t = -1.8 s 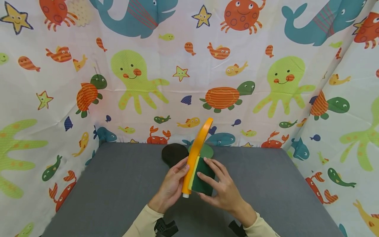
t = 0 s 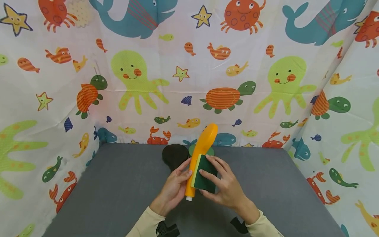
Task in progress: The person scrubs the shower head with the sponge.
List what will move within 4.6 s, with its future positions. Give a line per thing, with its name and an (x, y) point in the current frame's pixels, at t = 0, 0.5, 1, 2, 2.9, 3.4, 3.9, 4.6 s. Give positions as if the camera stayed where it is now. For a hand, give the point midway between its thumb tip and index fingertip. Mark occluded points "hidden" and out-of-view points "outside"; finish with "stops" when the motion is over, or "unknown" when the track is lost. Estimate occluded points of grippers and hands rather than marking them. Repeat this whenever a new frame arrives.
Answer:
orange shower head: (199, 151) (199, 152) (200, 151) (206, 158) (203, 165) (202, 165) (208, 162) (221, 160)
green and yellow sponge: (205, 173) (202, 183) (206, 177) (219, 163) (229, 159) (231, 158) (237, 161) (248, 171)
left hand: (194, 163) (195, 162) (196, 163) (200, 168) (194, 174) (192, 177) (203, 171) (217, 168)
right hand: (202, 179) (200, 189) (202, 184) (216, 169) (227, 164) (231, 161) (235, 165) (246, 174)

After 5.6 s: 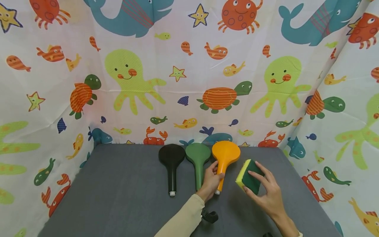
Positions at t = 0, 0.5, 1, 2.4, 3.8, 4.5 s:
green and yellow sponge: (249, 176) (251, 177) (253, 178) (242, 171) (230, 174) (231, 174)
left hand: (222, 166) (223, 167) (222, 169) (204, 171) (199, 174) (198, 174)
right hand: (247, 179) (248, 179) (250, 180) (240, 175) (228, 178) (228, 178)

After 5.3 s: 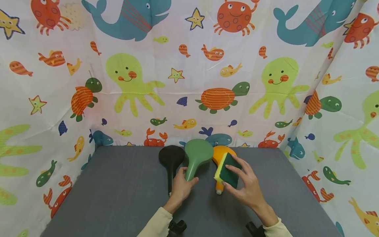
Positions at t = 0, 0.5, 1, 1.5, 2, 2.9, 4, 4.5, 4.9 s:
green shower head: (196, 157) (195, 156) (196, 156) (195, 157) (194, 157) (195, 157) (195, 163) stops
green and yellow sponge: (228, 170) (222, 167) (213, 166) (210, 165) (214, 162) (211, 165) (219, 163) (223, 159) (220, 161)
left hand: (195, 172) (191, 172) (191, 174) (190, 176) (189, 178) (189, 177) (185, 182) stops
right hand: (226, 174) (219, 171) (210, 170) (206, 170) (210, 166) (208, 170) (215, 166) (220, 162) (217, 164)

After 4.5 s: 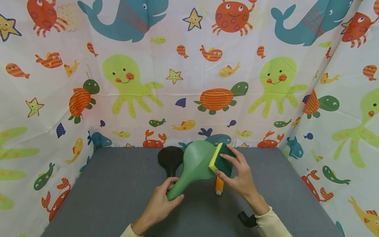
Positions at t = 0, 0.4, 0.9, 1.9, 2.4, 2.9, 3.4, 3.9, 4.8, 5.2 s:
green shower head: (194, 167) (195, 165) (197, 159) (197, 166) (199, 169) (197, 167) (198, 166) (199, 170) (199, 171) (197, 175)
green and yellow sponge: (223, 160) (219, 162) (213, 165) (216, 161) (220, 158) (214, 162) (211, 165) (216, 159) (211, 157) (206, 159)
left hand: (184, 186) (186, 184) (191, 180) (189, 185) (189, 187) (191, 186) (192, 186) (191, 188) (192, 187) (193, 185)
right hand: (220, 163) (216, 165) (209, 169) (213, 165) (217, 161) (209, 167) (206, 170) (212, 162) (207, 159) (201, 163)

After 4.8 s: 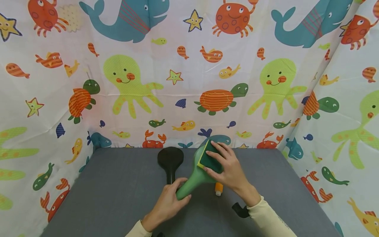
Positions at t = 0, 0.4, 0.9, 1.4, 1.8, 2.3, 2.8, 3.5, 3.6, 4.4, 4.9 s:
green shower head: (199, 171) (196, 175) (200, 172) (199, 173) (196, 175) (195, 158) (196, 158) (195, 157) (195, 157) (194, 154) (195, 152)
green and yellow sponge: (211, 157) (206, 159) (208, 155) (206, 155) (204, 159) (205, 162) (209, 164) (219, 157) (220, 157) (215, 157) (207, 162)
left hand: (192, 187) (193, 186) (192, 187) (192, 186) (193, 184) (194, 181) (193, 179) (191, 177) (190, 177) (192, 173) (193, 172)
right hand: (207, 160) (201, 163) (204, 157) (203, 157) (200, 162) (200, 166) (206, 168) (216, 162) (217, 161) (212, 160) (203, 167)

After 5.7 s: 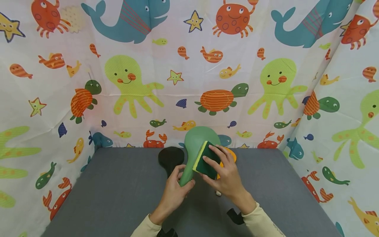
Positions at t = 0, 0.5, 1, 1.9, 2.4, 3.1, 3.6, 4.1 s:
green and yellow sponge: (207, 159) (215, 156) (207, 162) (196, 178) (198, 183) (204, 172) (206, 168) (201, 177)
left hand: (194, 172) (191, 167) (189, 165) (189, 163) (190, 162) (192, 165) stops
right hand: (204, 165) (211, 161) (204, 168) (194, 185) (193, 191) (201, 178) (202, 174) (197, 184)

